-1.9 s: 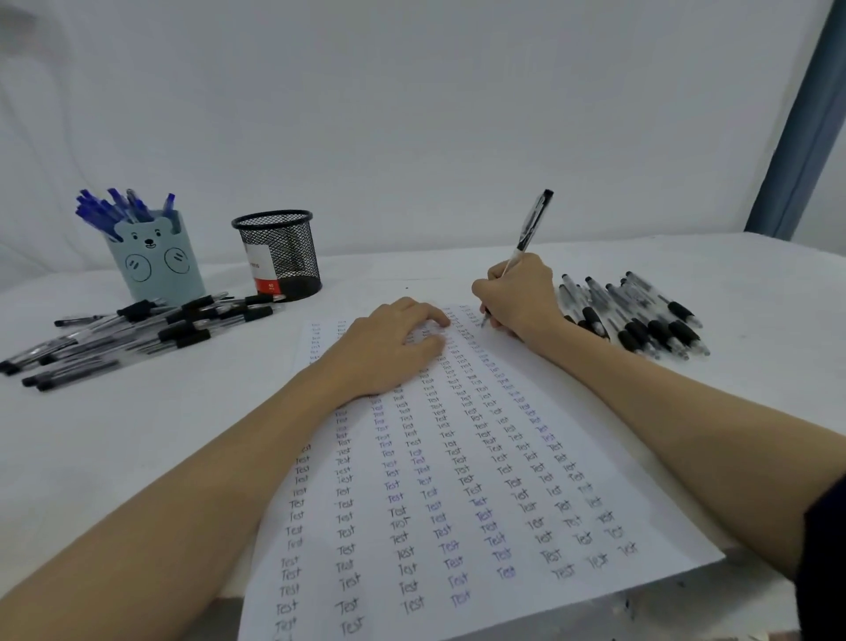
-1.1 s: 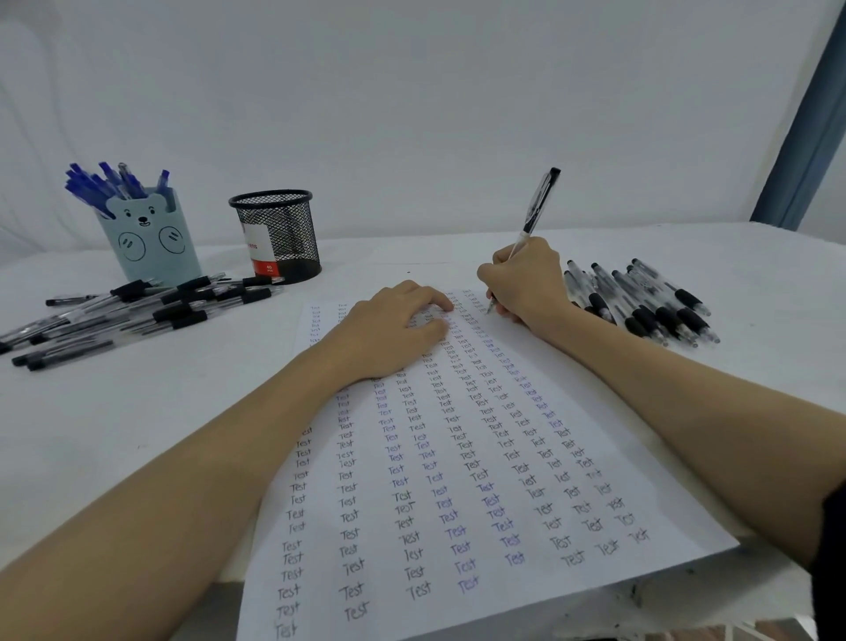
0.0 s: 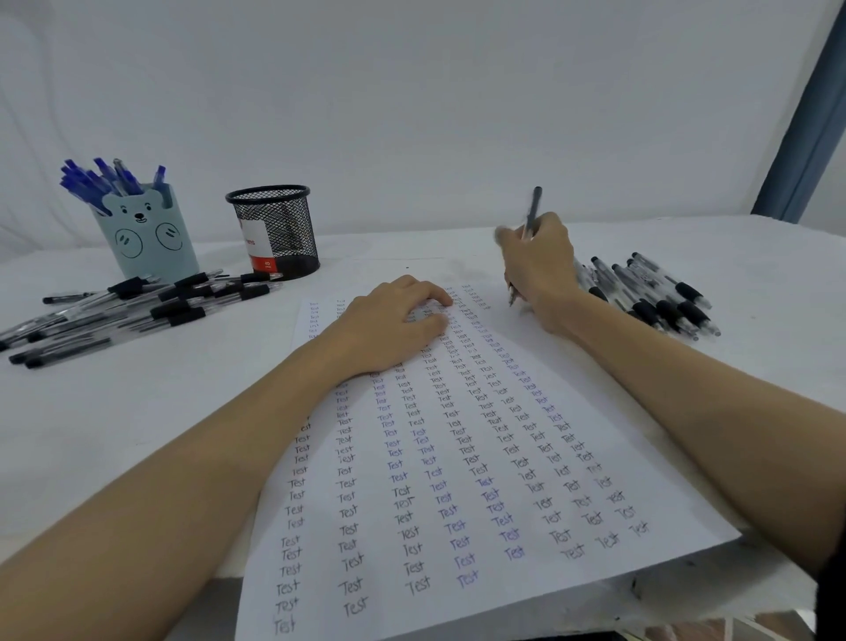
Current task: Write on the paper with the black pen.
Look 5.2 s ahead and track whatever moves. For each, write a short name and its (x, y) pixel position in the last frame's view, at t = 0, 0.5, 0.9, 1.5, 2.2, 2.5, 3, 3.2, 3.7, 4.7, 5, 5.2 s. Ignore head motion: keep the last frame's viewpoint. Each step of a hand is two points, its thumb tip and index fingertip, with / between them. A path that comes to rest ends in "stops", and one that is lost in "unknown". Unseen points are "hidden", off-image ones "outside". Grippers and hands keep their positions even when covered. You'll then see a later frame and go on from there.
white paper sheet with handwriting: (449, 435) (449, 435) (449, 435) (449, 435) (449, 435) (449, 435) (449, 435) (449, 435) (449, 435) (512, 469) (502, 460) (486, 444)
black pen with clear barrel: (525, 243) (548, 235) (544, 247) (586, 283) hidden hidden hidden hidden hidden hidden hidden hidden
black pen with clear barrel: (103, 330) (103, 330) (103, 330) (103, 330) (103, 330) (106, 330) (110, 328) (98, 329) (235, 233) (525, 245) (484, 213) (488, 214)
left hand: (446, 310)/(455, 299) (447, 310)/(455, 300) (447, 310)/(455, 299) (447, 310)/(455, 298) (336, 305)/(349, 297) (88, 360)/(117, 350) (20, 391)/(49, 375) (19, 392)/(49, 375) (57, 371)/(88, 358) (358, 393)/(371, 384) (390, 330)/(400, 324) (401, 305)/(409, 299)
right hand: (504, 227)/(515, 237) (541, 183)/(515, 227) (525, 232)/(522, 240) (563, 268)/(597, 253) (428, 243)/(439, 252) (208, 274)/(220, 287) (144, 310)/(125, 301) (147, 309)/(112, 300) (252, 247)/(229, 239) (497, 186)/(456, 276) (415, 257)/(422, 259) (432, 225)/(444, 263)

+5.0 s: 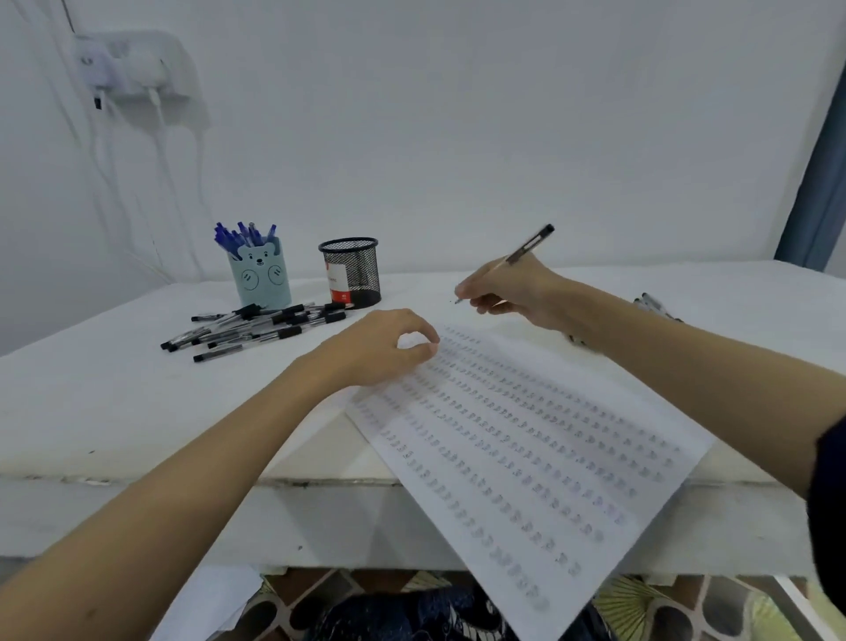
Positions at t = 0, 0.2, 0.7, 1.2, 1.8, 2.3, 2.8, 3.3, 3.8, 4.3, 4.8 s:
white paper sheet with handwriting: (516, 443) (507, 437) (493, 429) (489, 425) (489, 425) (489, 425) (489, 425) (489, 425) (504, 441) (490, 415) (490, 415)
black pen with clear barrel: (505, 264) (509, 264) (503, 282) (501, 282) (501, 280) (501, 279) (499, 290) (499, 294) (585, 302) hidden hidden
left hand: (437, 344)/(443, 342) (444, 328)/(451, 325) (452, 333)/(457, 330) (450, 335)/(458, 331) (449, 335)/(457, 331) (448, 334)/(457, 331) (451, 334)/(458, 332) (452, 335)/(457, 333) (464, 352)/(462, 336) (452, 341)/(452, 330) (260, 357)/(269, 355)
right hand: (456, 293)/(461, 295) (470, 271)/(478, 298) (478, 315)/(492, 318) (478, 316)/(495, 315) (479, 313)/(495, 312) (481, 312)/(498, 314) (473, 280)/(488, 292) (487, 273)/(483, 297) (570, 291)/(575, 288) (592, 283)/(601, 286) (309, 298)/(298, 305)

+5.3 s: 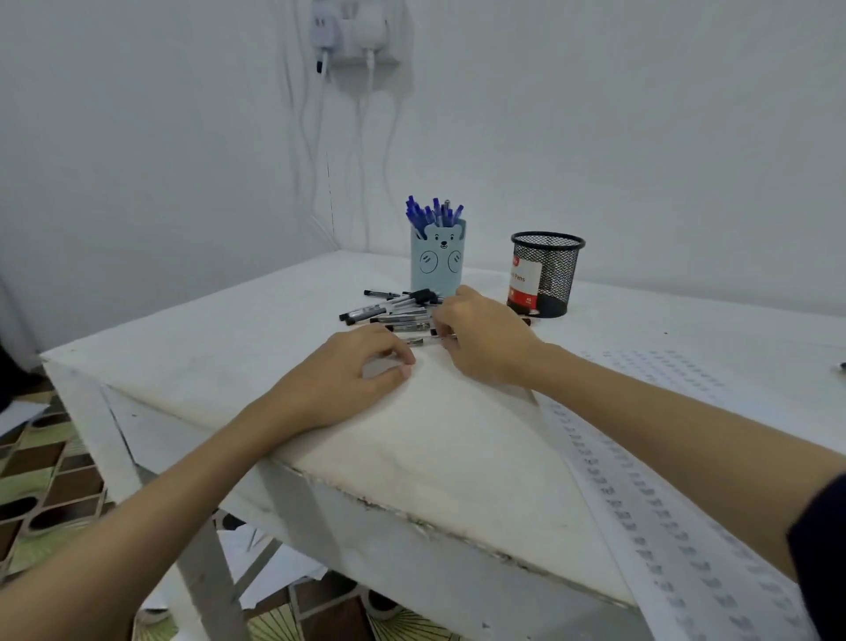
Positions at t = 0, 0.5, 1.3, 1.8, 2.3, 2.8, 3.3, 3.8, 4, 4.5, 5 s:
white paper sheet with handwriting: (681, 482) (681, 482) (689, 518) (683, 511) (689, 514) (689, 514) (689, 514) (689, 514) (689, 514) (696, 515) (663, 508)
black pen with clear barrel: (443, 340) (503, 292) (845, 306) (796, 321) (783, 325) (780, 326) (781, 325) (782, 324) (783, 323) (776, 338) (776, 348)
left hand: (411, 366)/(417, 365) (432, 364)/(436, 365) (696, 403)/(686, 379) (643, 363)/(658, 370) (650, 370)/(661, 369) (649, 374)/(662, 370) (649, 374)/(662, 370) (647, 375)/(661, 372) (647, 373)/(660, 372) (697, 408)/(682, 376) (706, 407)/(699, 376)
right hand: (448, 325)/(441, 328) (517, 294)/(508, 291) outside/(813, 286) (691, 317)/(704, 354) (705, 360)/(748, 370) (704, 358)/(750, 365) (707, 356)/(753, 365) (711, 357)/(755, 365) (713, 356)/(756, 364) (744, 295)/(738, 324) (737, 307)/(716, 333)

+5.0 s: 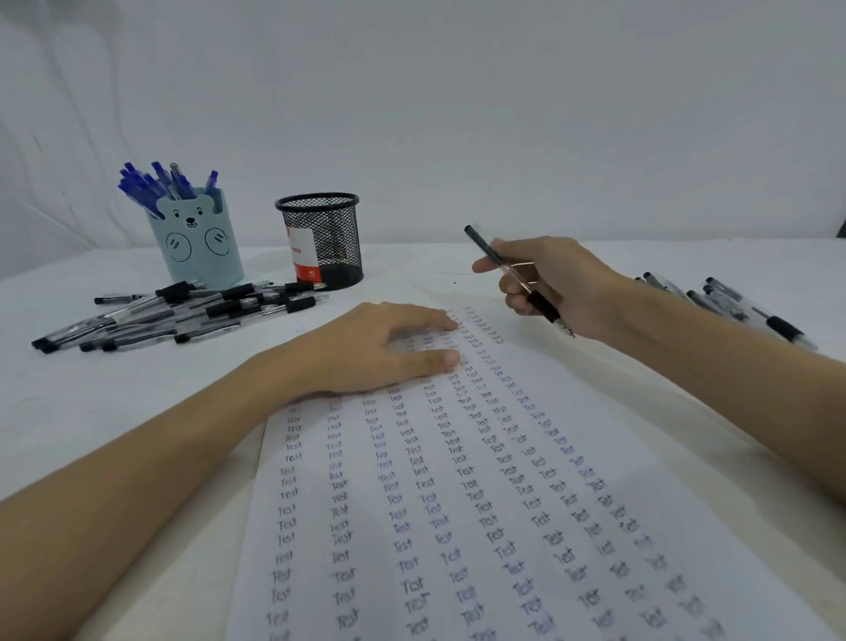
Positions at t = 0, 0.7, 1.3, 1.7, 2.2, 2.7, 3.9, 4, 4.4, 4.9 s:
white paper sheet with handwriting: (443, 469) (455, 458) (460, 443) (460, 443) (460, 443) (460, 443) (493, 460) (487, 453) (480, 471) (480, 471)
black pen with clear barrel: (518, 280) (650, 295) hidden hidden hidden hidden hidden hidden hidden hidden
black pen with clear barrel: (251, 319) (251, 319) (251, 319) (251, 319) (253, 322) (372, 225) (516, 258) stops
left hand: (462, 355)/(468, 322) (462, 349)/(463, 325) (385, 311)/(398, 311) (172, 351)/(191, 350) (125, 382)/(170, 371) (233, 346)/(267, 345) (441, 319)/(456, 302) (446, 313)/(459, 299) (445, 329)/(462, 318) (442, 334)/(459, 322)
right hand: (490, 245)/(477, 275) (633, 286)/(645, 278) (618, 266)/(632, 271) (330, 278)/(326, 286) (267, 310)/(252, 309) (372, 230)/(366, 230) (457, 265)/(467, 309) (468, 255)/(476, 307) (480, 304)/(497, 313) (482, 304)/(501, 312)

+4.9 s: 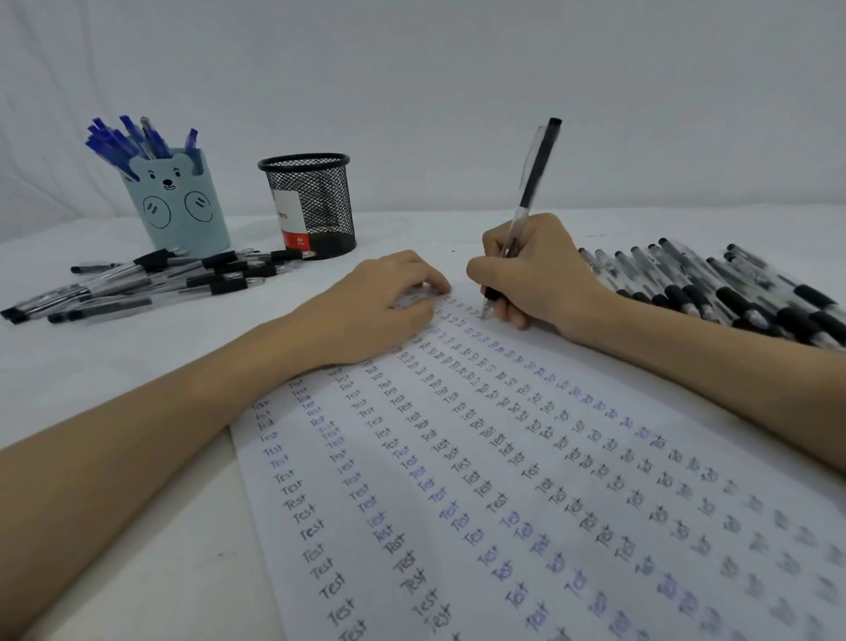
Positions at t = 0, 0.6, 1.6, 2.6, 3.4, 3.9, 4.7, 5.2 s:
white paper sheet with handwriting: (476, 452) (476, 452) (476, 452) (452, 444) (464, 434) (427, 398) stops
black pen with clear barrel: (520, 218) (522, 220) (528, 218) (573, 208) (697, 217) (696, 280) hidden hidden
left hand: (436, 303)/(456, 292) (434, 303)/(456, 293) (432, 302)/(456, 292) (481, 313)/(470, 284) (481, 329)/(481, 294) (480, 330)/(483, 295) (166, 311)/(188, 312) (55, 350)/(107, 343)
right hand: (481, 272)/(501, 279) (483, 271)/(507, 277) (490, 265)/(513, 269) (506, 179)/(506, 220) (634, 223)/(642, 236) (641, 253)/(657, 232) (261, 243)/(256, 248) (192, 277)/(177, 277)

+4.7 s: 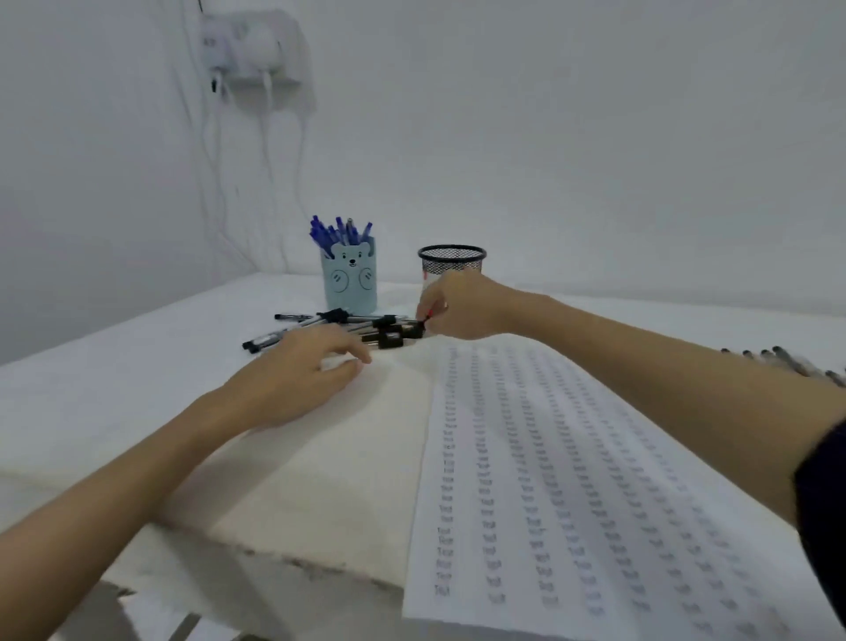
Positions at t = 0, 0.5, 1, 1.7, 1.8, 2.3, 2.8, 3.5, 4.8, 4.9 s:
white paper sheet with handwriting: (555, 463) (555, 463) (555, 463) (623, 530) (630, 533) (593, 505) (580, 498) stops
black pen with clear barrel: hidden (361, 339) (437, 284) (703, 307) (705, 304) (641, 312) (627, 318) (628, 317) (633, 317) (631, 324)
left hand: (361, 360)/(374, 362) (296, 379)/(316, 377) (319, 362)/(336, 370) (563, 496)/(535, 442) (584, 483)/(534, 440) (530, 350)/(527, 362) (523, 355)/(545, 356) (521, 354)/(544, 358) (551, 359)/(545, 365) (572, 365)/(550, 364)
right hand: (427, 317)/(417, 318) (368, 335)/(356, 333) (457, 288)/(446, 281) (731, 210)/(738, 296) (745, 191)/(709, 293) (572, 318)/(584, 349) (583, 359)/(613, 369) (581, 358)/(610, 364) (575, 325)/(606, 355) (582, 322)/(603, 340)

